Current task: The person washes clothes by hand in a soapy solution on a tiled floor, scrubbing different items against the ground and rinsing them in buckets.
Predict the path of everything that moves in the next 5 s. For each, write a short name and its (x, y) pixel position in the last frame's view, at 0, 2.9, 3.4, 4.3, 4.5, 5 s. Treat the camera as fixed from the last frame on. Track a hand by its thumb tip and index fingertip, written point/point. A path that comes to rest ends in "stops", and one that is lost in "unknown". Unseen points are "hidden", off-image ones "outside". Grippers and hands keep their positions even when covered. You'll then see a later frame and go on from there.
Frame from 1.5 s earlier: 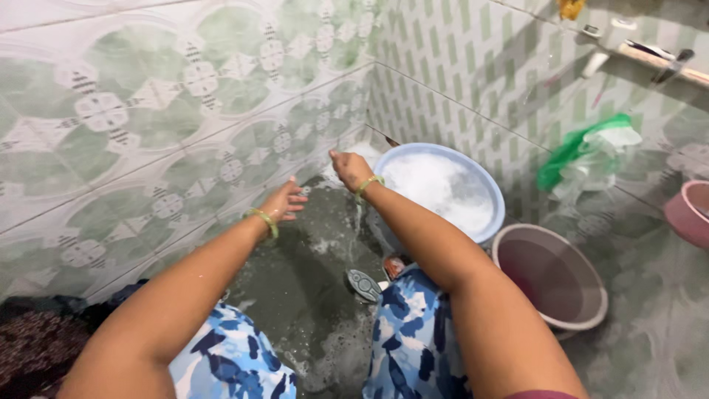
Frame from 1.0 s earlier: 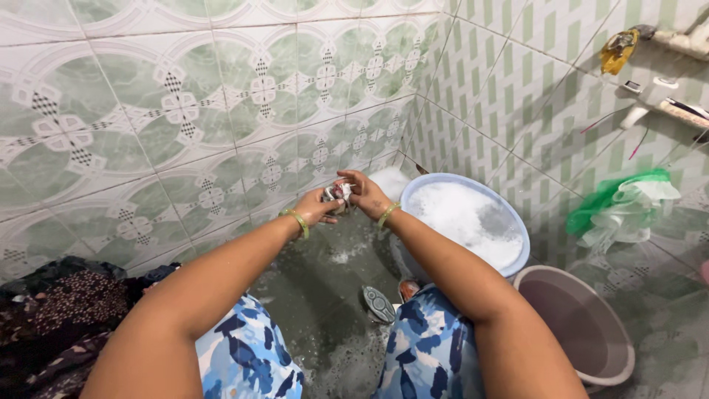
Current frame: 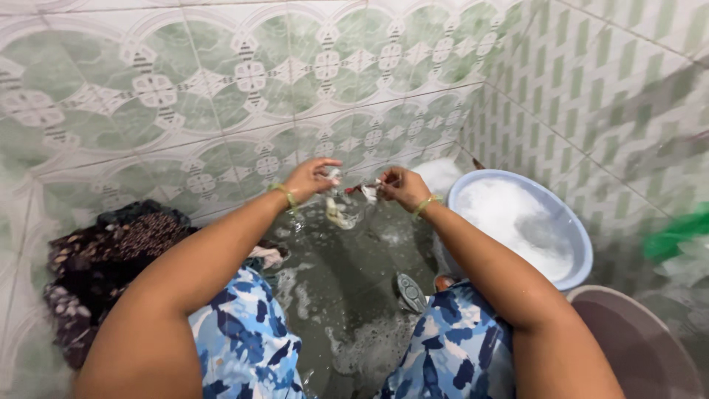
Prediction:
small white cloth with red and green print: (349, 201) hidden hidden (222, 224) stops
black garment with peach leaf print: hidden (569, 339) (552, 231) (382, 219) (349, 210) (335, 202)
small multicolored patterned cloth: hidden hidden (572, 197) (424, 227) (442, 242) hidden
right hand: (381, 186)/(381, 182) (587, 342)/(604, 331) (585, 225)/(602, 202) (428, 227)/(439, 216) (461, 231)/(466, 222) (495, 257)/(497, 234)

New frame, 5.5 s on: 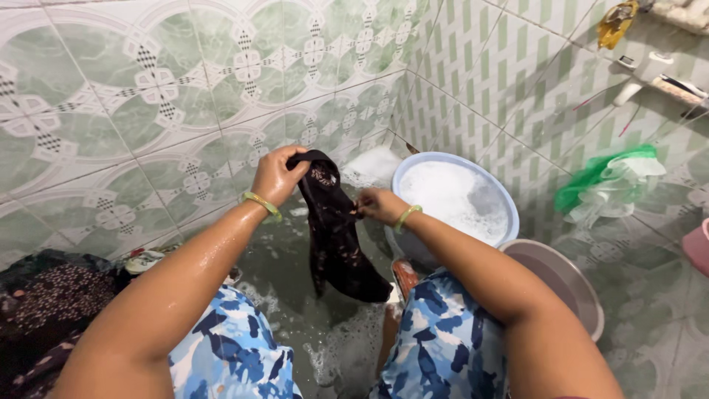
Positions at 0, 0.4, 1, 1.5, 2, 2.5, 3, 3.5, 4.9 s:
black garment with peach leaf print: (336, 233) (322, 230) (353, 257) (322, 231) (321, 255) (325, 257) (347, 259) (320, 234) (329, 215)
left hand: (307, 162)/(306, 153) (282, 189)/(278, 182) (346, 214)/(343, 207) (306, 163)/(304, 162) (337, 236)/(337, 201) (334, 193)/(327, 203) (339, 221)/(340, 183) (299, 154)/(294, 152) (250, 135)/(248, 132)
right hand: (360, 214)/(361, 204) (378, 182)/(378, 180) (344, 213)/(341, 194) (374, 231)/(371, 230) (344, 212)/(341, 210) (352, 249)/(343, 228) (342, 208)/(343, 214) (362, 228)/(358, 214) (421, 168)/(423, 161)

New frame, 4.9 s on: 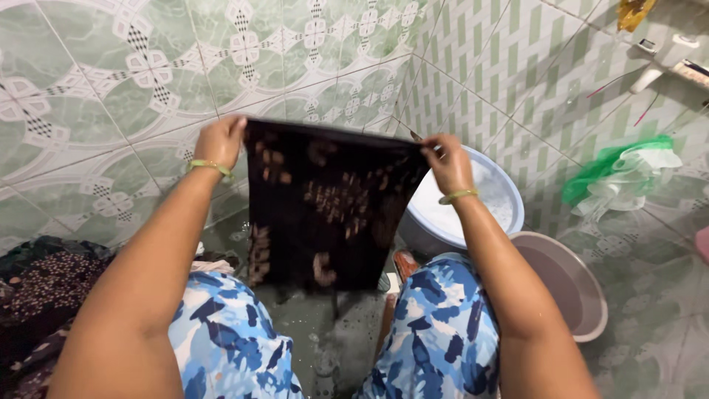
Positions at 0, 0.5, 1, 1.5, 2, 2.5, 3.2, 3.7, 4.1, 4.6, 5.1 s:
black garment with peach leaf print: (327, 207) (314, 217) (333, 209) (330, 201) (326, 205) (318, 209) (313, 210) (312, 208) (312, 212) (315, 204) (318, 198)
gray oval scrub brush: (378, 282) (378, 282) (377, 254) (445, 257) (450, 263) stops
white soap bar: (392, 283) (392, 283) (392, 283) (392, 283) (371, 266) (331, 251) (353, 196) (326, 218) (320, 218) hidden hidden
left hand: (242, 125)/(242, 122) (225, 185)/(232, 177) (329, 293)/(328, 278) (337, 279)/(334, 266) (325, 284)/(321, 277) (323, 300)/(316, 284) stops
right hand: (420, 159)/(422, 152) (379, 269)/(360, 259) (365, 265)/(383, 239) (432, 250)/(450, 245) (365, 257)/(372, 244) (464, 178)/(470, 171) (342, 212)/(345, 206) (323, 225)/(325, 222) (317, 229)/(321, 226) (308, 228)/(302, 227) (294, 238)/(288, 240)

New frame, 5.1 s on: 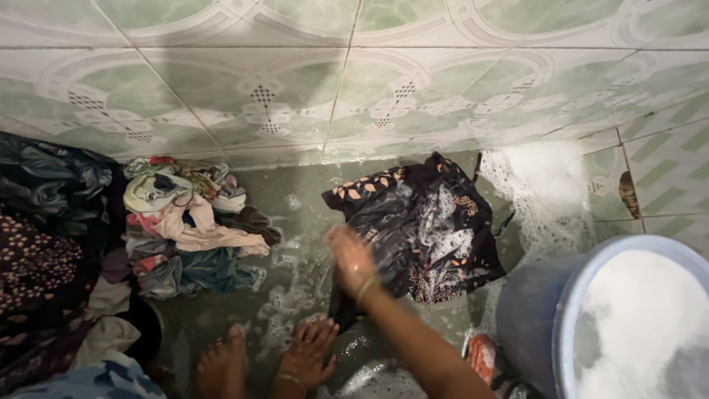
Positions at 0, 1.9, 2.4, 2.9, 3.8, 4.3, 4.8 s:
black garment with peach leaf print: (412, 233) (412, 236) (410, 237) (409, 238) (414, 243) (396, 245) (391, 250)
white soap bar: hidden hidden (380, 269) (336, 279) (335, 292) (334, 298) (357, 261)
left hand: (333, 358)/(333, 325) (331, 361)/(331, 329) (330, 363)/(331, 328) (330, 364)/(329, 331) (359, 327)/(353, 319) (340, 337)/(338, 328) (341, 336)/(338, 328)
right hand: (344, 250)/(335, 242) (400, 245)/(404, 238) (391, 265)/(392, 255) (344, 278)/(353, 262) (374, 268)/(380, 262) (348, 291)/(345, 270) (355, 261)/(349, 248)

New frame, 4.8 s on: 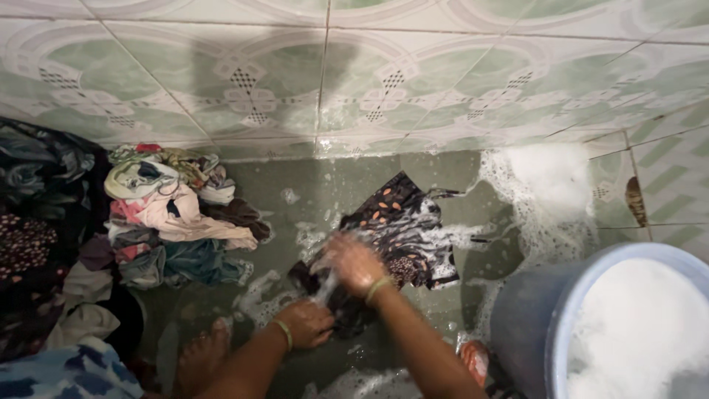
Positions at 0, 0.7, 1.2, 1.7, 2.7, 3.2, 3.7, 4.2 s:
black garment with peach leaf print: (382, 246) (373, 250) (367, 261) (341, 359) (366, 279) (367, 257) (365, 230) (389, 225)
white soap bar: (349, 257) (383, 206) (408, 183) (357, 306) (464, 276) (348, 218) (348, 218) (334, 257)
left hand: (329, 333)/(326, 324) (329, 331)/(328, 320) (327, 324)/(322, 307) (311, 324)/(312, 292) outside/(321, 391) (310, 362)/(318, 327) (314, 351)/(318, 316) (321, 349)/(323, 313)
right hand: (345, 256)/(339, 242) (380, 210)/(388, 197) (392, 194)/(419, 174) (333, 347)/(361, 322) (456, 337)/(464, 319) (615, 372)/(655, 390) (383, 260)/(377, 238) (336, 259)/(329, 252)

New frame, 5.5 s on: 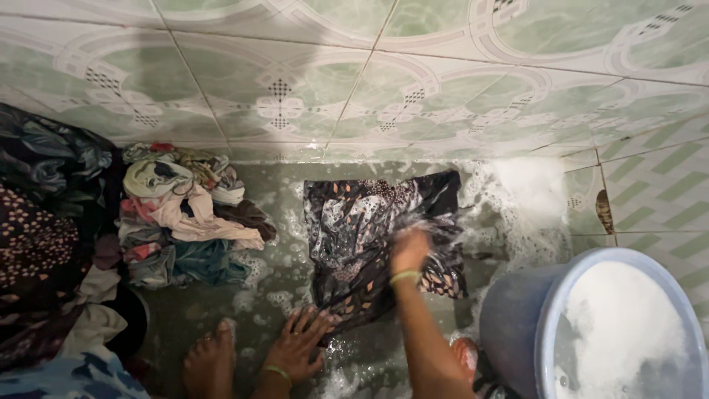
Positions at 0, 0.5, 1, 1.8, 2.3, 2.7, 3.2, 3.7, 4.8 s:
white soap bar: hidden (356, 233) (323, 255) (427, 201) (435, 252) (403, 267) (389, 238) (394, 263) (467, 365)
right hand: (402, 234)/(405, 231) (359, 245)/(362, 237) (325, 262)/(324, 259) (418, 194)/(432, 189) (432, 245)/(438, 242) (396, 266)/(405, 256) (385, 244)/(399, 227) (382, 264)/(386, 257) (480, 387)/outside

